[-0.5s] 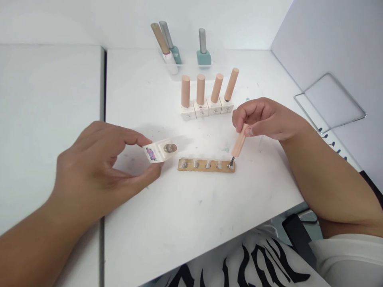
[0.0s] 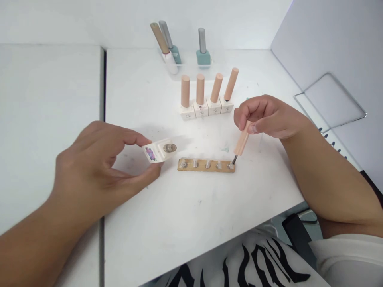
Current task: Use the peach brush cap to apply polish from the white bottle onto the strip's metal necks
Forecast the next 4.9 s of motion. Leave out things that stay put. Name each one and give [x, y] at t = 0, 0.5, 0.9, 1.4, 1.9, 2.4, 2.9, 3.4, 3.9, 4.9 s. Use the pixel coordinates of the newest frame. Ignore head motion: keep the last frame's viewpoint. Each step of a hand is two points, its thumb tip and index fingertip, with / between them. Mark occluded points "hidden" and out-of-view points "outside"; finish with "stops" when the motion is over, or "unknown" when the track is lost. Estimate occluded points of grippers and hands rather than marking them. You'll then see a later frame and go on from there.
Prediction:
white nail polish bottle with purple sticker: [159, 151] [159, 151] [159, 151] [159, 150] [159, 149] [164, 152] [164, 152] [166, 152] [168, 146] [169, 144]
peach brush cap: [242, 140] [241, 143] [242, 142] [242, 140] [243, 137] [241, 120] [213, 136] [207, 136] [191, 139] [196, 139]
left hand: [156, 155]/[146, 150] [159, 155]/[147, 151] [158, 155]/[148, 150] [158, 154]/[147, 151] [156, 155]/[145, 150] [160, 157]/[153, 153] [159, 158]/[152, 155] [162, 157]/[155, 153] [161, 153]/[158, 147] [163, 150]/[160, 144]
right hand: [245, 133]/[244, 130] [245, 138]/[243, 133] [245, 137]/[244, 132] [245, 133]/[245, 130] [245, 130]/[246, 127] [256, 110]/[246, 108] [229, 136]/[224, 128] [221, 137]/[215, 130] [200, 141]/[200, 140] [203, 140]/[205, 139]

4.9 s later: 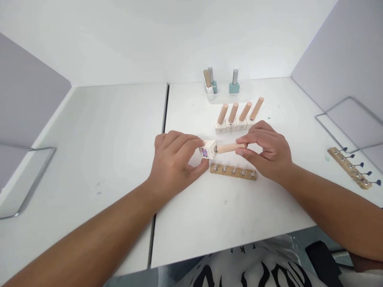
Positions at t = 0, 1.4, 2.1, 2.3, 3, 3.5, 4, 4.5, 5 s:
white nail polish bottle with purple sticker: [208, 150] [207, 151] [200, 150] stops
peach brush cap: [231, 147] [243, 139] [254, 148] [254, 148] [252, 152] [253, 151] stops
left hand: [203, 154]/[204, 149] [204, 155]/[203, 151] [198, 154]/[196, 148] stops
right hand: [236, 148]/[238, 148] [250, 131]/[256, 140] [256, 137]/[260, 140] [256, 139]/[258, 140] [256, 145]/[254, 144] [257, 146]/[255, 143] stops

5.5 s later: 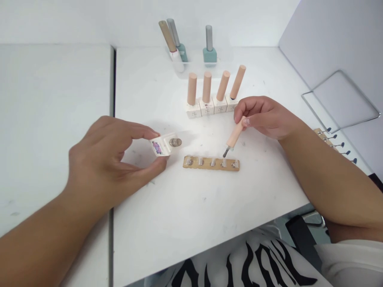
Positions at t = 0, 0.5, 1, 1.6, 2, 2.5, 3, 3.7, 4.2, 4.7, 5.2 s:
white nail polish bottle with purple sticker: [165, 144] [172, 149] [175, 152] [176, 151] [177, 148] [177, 147] [175, 147] [165, 146] [165, 147] [172, 152] [169, 151]
peach brush cap: [236, 134] [233, 129] [219, 136] [210, 141] [206, 142] [204, 142] [203, 142] [229, 128] [232, 124] [222, 126] [224, 129]
left hand: [165, 151]/[156, 141] [169, 153]/[164, 147] [169, 157]/[167, 151] [173, 156]/[167, 150] [170, 155]/[166, 148] [172, 153]/[169, 147] [173, 154]/[169, 147] [161, 153]/[156, 144] [161, 155]/[157, 145] [168, 158]/[164, 151] [167, 158]/[161, 150]
right hand: [241, 126]/[239, 123] [246, 119]/[243, 116] [235, 134]/[227, 131] [223, 142]/[219, 143] [214, 145]/[213, 146] [212, 143]/[215, 143] [213, 143]/[215, 142] [238, 119]/[234, 117] [241, 110]/[239, 114] [232, 113]/[235, 122] [234, 114]/[236, 122]

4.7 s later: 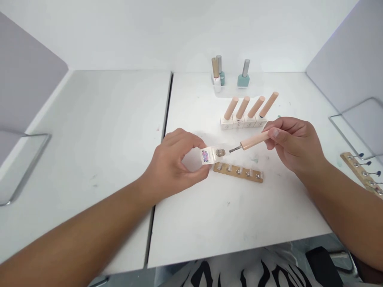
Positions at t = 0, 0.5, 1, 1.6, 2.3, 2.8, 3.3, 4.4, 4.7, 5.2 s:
white nail polish bottle with purple sticker: [211, 155] [209, 154] [203, 150] stops
peach brush cap: [255, 140] [257, 142] [264, 153] [263, 155] [263, 155] [263, 153] stops
left hand: [207, 160]/[207, 154] [206, 160]/[204, 153] [201, 156]/[196, 148] stops
right hand: [267, 130]/[266, 137] [268, 131]/[267, 137] [269, 145]/[266, 144] [271, 149]/[267, 145] [270, 148]/[267, 146] [270, 148]/[266, 144] stops

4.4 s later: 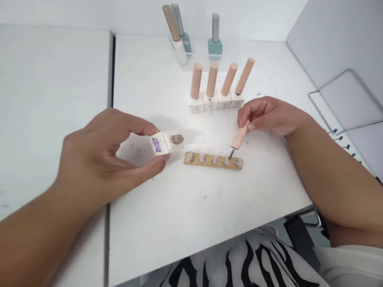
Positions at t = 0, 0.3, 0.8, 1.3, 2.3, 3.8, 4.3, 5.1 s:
white nail polish bottle with purple sticker: [165, 143] [165, 142] [165, 143] [166, 142] [173, 141] [179, 133] stops
peach brush cap: [239, 137] [241, 139] [239, 136] [241, 134] [218, 125] [207, 125] [207, 125] [217, 121]
left hand: [162, 148]/[154, 138] [164, 148]/[155, 138] [165, 151]/[154, 138] [166, 151]/[155, 139] [172, 147]/[166, 144] [171, 138]/[170, 134] [172, 138]/[171, 134] [172, 141]/[170, 136]
right hand: [247, 131]/[244, 126] [248, 131]/[244, 128] [247, 129]/[244, 126] [246, 127]/[244, 123] [229, 122]/[226, 120] [216, 117]/[219, 124] [216, 117]/[220, 125] [228, 114]/[228, 119]

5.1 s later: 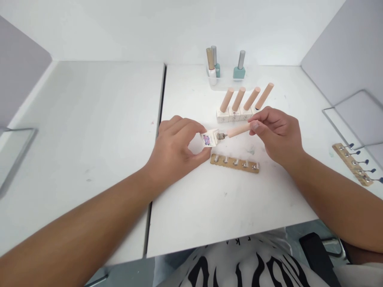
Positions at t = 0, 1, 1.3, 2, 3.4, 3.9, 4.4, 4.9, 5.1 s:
white nail polish bottle with purple sticker: [211, 138] [200, 139] [200, 140] [200, 139] [201, 140] [206, 142] [208, 142] stops
peach brush cap: [241, 129] [249, 143] [248, 144] [248, 143] [252, 136] [246, 131] [235, 134] [232, 135] [236, 133]
left hand: [204, 143]/[204, 139] [196, 147]/[194, 137] [196, 147]/[194, 137] [198, 147]/[193, 138] [199, 146]/[194, 138] [202, 147]/[201, 143] [205, 146]/[203, 142] stops
right hand: [250, 124]/[249, 128] [254, 133]/[252, 134] [253, 135]/[252, 135] [252, 133]/[251, 134] [260, 125]/[257, 126] [259, 127]/[255, 125] [246, 133]/[242, 132] [242, 132]/[240, 135] [246, 129]/[242, 133]

